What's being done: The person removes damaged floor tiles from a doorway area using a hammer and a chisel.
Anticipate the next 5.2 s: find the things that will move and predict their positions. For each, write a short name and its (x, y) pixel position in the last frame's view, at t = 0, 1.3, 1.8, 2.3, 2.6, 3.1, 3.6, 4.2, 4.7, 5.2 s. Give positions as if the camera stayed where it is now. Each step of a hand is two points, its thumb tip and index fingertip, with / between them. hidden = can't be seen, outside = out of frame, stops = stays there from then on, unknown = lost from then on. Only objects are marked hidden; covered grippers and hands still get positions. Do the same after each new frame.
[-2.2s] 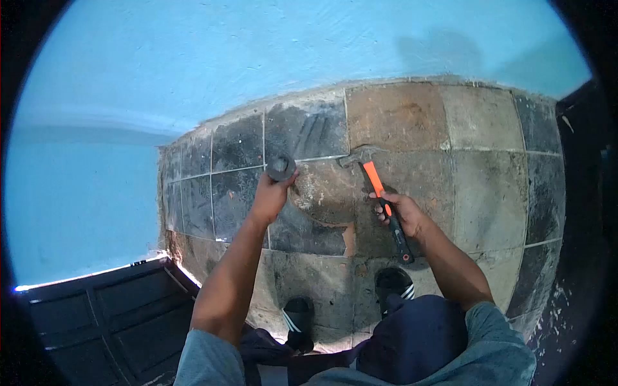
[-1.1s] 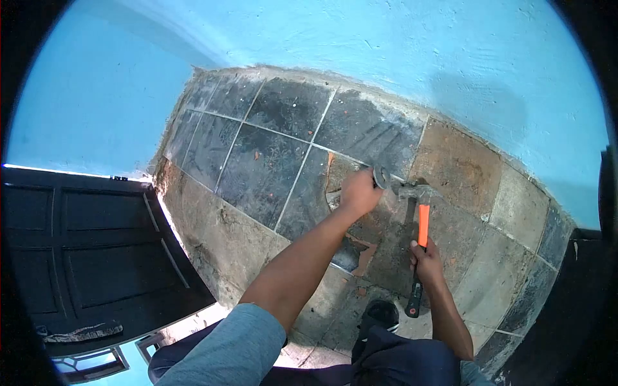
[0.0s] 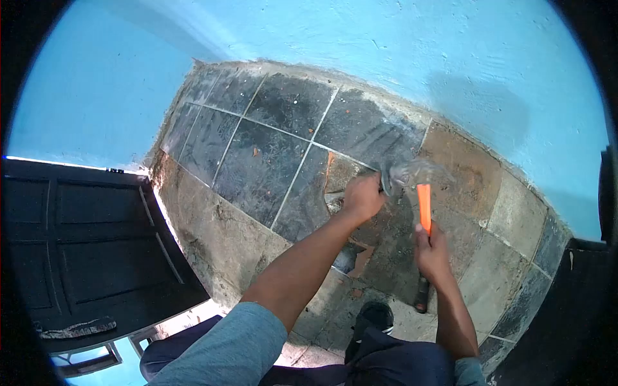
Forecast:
claw hammer with orange and black handle: (425, 226) (487, 206) (444, 226) (456, 232) (454, 229) (481, 211) (442, 211) (436, 214) (450, 264) (451, 258)
chisel with round hand guard: (369, 189) (370, 193) (371, 195) (380, 208) (367, 190) (379, 196) (372, 192) (374, 197) (372, 194) (369, 193)
left hand: (384, 194)/(380, 186) (384, 191)/(378, 184) (385, 193)/(380, 187) (396, 206)/(389, 198) (380, 189)/(369, 184) (392, 200)/(388, 187) (384, 197)/(381, 185) (386, 202)/(383, 189) (386, 194)/(376, 188) (384, 194)/(371, 184)
right hand: (429, 224)/(429, 232) (487, 205)/(477, 220) (440, 222)/(436, 234) (454, 225)/(448, 238) (451, 222)/(446, 237) (478, 207)/(469, 219) (435, 209)/(436, 222) (430, 215)/(432, 223) (447, 258)/(442, 259) (446, 255)/(446, 251)

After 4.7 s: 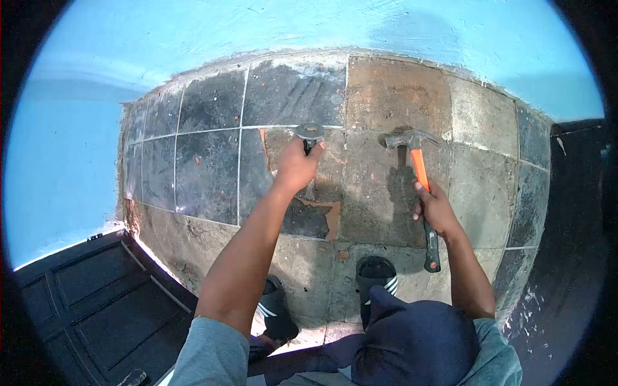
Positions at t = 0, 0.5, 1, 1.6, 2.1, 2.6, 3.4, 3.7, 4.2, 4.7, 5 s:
claw hammer with orange and black handle: (424, 189) (423, 182) (391, 106) (374, 124) (424, 159) (423, 148) (369, 84) (382, 64) (430, 159) (437, 180) (432, 160)
chisel with round hand guard: (308, 150) (305, 150) (309, 152) (311, 152) (324, 148) (309, 153) (317, 156) (318, 155) (299, 158) (327, 168) (323, 162)
left hand: (321, 144)/(311, 142) (319, 144)/(305, 141) (322, 149)/(309, 140) (323, 148)/(311, 141) (340, 141)/(326, 138) (319, 144)/(310, 150) (327, 148)/(315, 150) (327, 148)/(313, 149) (314, 150)/(305, 152) (341, 170)/(331, 160) (338, 159)/(328, 151)
right hand: (416, 184)/(413, 187) (415, 182)/(415, 177) (386, 112)/(381, 89) (382, 118)/(372, 95) (420, 154)/(419, 134) (417, 146)/(416, 125) (364, 81)/(346, 61) (379, 73)/(374, 48) (422, 155)/(422, 137) (431, 172)/(431, 152) (428, 153)/(430, 133)

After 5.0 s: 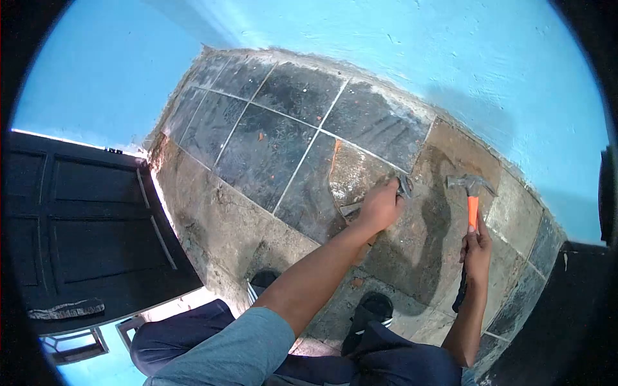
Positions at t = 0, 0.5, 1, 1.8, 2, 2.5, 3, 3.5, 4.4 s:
claw hammer with orange and black handle: (471, 233) (461, 204) (489, 201) (459, 241) (474, 228) (444, 199) (444, 209) (458, 245) (428, 248)
chisel with round hand guard: (385, 196) (382, 187) (384, 189) (379, 191) (379, 176) (380, 186) (378, 182) (386, 235) (375, 185)
left hand: (400, 199)/(393, 189) (396, 190)/(391, 174) (397, 191)/(390, 176) (392, 198)/(389, 186) (392, 179)/(388, 168) (392, 191)/(389, 180) (393, 187)/(388, 175) (392, 247)/(399, 234) (382, 195)/(384, 185)
right hand: (472, 226)/(478, 211) (456, 200)/(464, 179) (481, 198)/(492, 183) (457, 237)/(463, 222) (474, 224)/(482, 208) (442, 197)/(447, 177) (453, 206)/(460, 191) (456, 238)/(464, 225) (431, 240)/(430, 241)

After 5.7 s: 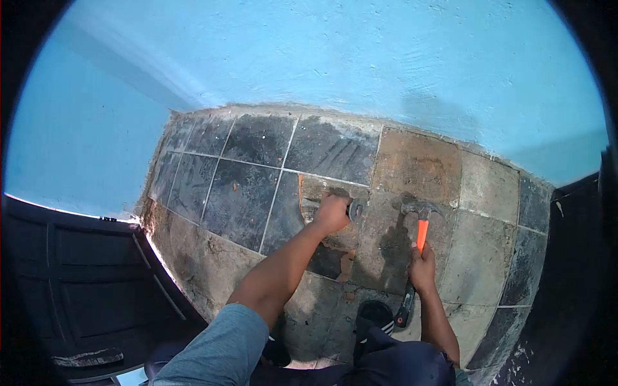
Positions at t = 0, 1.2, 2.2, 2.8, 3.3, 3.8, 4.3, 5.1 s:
claw hammer with orange and black handle: (419, 252) (385, 248) (451, 225) (456, 214) (401, 240) (423, 240) (389, 223) (410, 232)
chisel with round hand guard: (337, 207) (340, 202) (339, 189) (339, 190) (339, 194) (339, 189) stops
left hand: (351, 214)/(348, 210) (350, 211)/(350, 206) (351, 195)/(351, 189) (351, 198)/(350, 191) (350, 203)/(350, 197) (349, 195)/(350, 187) stops
right hand: (414, 244)/(412, 245) (382, 238)/(380, 246) (454, 214)/(446, 219) (464, 204)/(449, 210) (399, 227)/(395, 238) (426, 226)/(417, 237) (390, 214)/(386, 224) (411, 220)/(404, 231)

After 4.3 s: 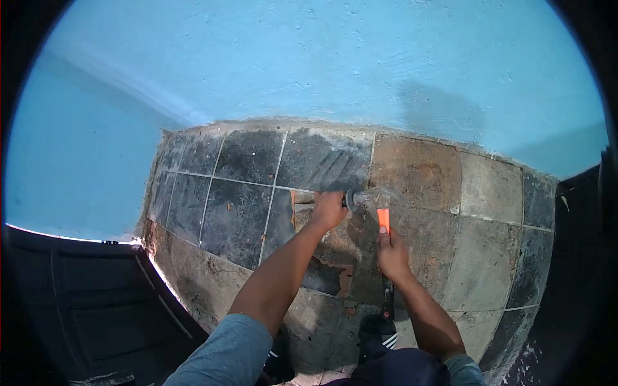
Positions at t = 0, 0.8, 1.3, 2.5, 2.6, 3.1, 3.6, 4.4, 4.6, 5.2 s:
claw hammer with orange and black handle: (385, 238) (408, 246) (384, 248) (415, 252) (417, 252) (405, 262) (412, 262) (421, 266) (423, 275) (424, 278)
chisel with round hand guard: (332, 202) (331, 202) (331, 202) (260, 253) (260, 233) (252, 214) (248, 272) (270, 303) (322, 275) (327, 221)
dark broken tile fragment: hidden hidden hidden (274, 203) (274, 203) (272, 212) (261, 245) (247, 289) stops
left hand: (345, 208)/(343, 201) (342, 209)/(340, 202) (344, 209)/(342, 197) (265, 257)/(262, 246) (265, 236)/(261, 226) (259, 206)/(257, 202) (257, 265)/(254, 262) (278, 307)/(282, 292) (333, 280)/(332, 263) (340, 218)/(332, 213)
right hand: (386, 229)/(383, 239) (408, 234)/(402, 246) (387, 234)/(384, 244) (412, 240)/(407, 251) (414, 240)/(409, 252) (403, 251)/(399, 263) (409, 248)/(404, 261) (421, 254)/(416, 265) (423, 262)/(417, 273) (424, 265)/(417, 274)

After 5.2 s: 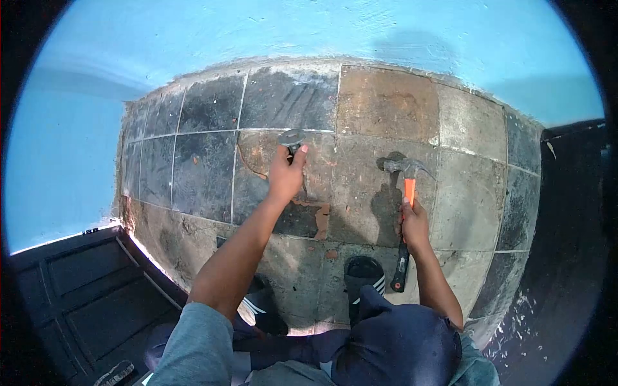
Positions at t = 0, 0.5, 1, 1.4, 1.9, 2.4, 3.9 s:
claw hammer with orange and black handle: (408, 212) (418, 203) (433, 201) (489, 228) hidden (358, 105) (354, 153)
chisel with round hand guard: (294, 154) (305, 153) (286, 161) (285, 152) (274, 144) (288, 151) (298, 148)
left hand: (307, 149)/(299, 146) (318, 147)/(307, 147) (293, 151)/(291, 152) (292, 147)/(286, 148) (281, 138)/(279, 137) (299, 147)/(297, 148) (308, 146)/(305, 143)
right hand: (405, 198)/(399, 209) (412, 194)/(409, 203) (426, 196)/(427, 204) (484, 226)/(488, 232) unknown

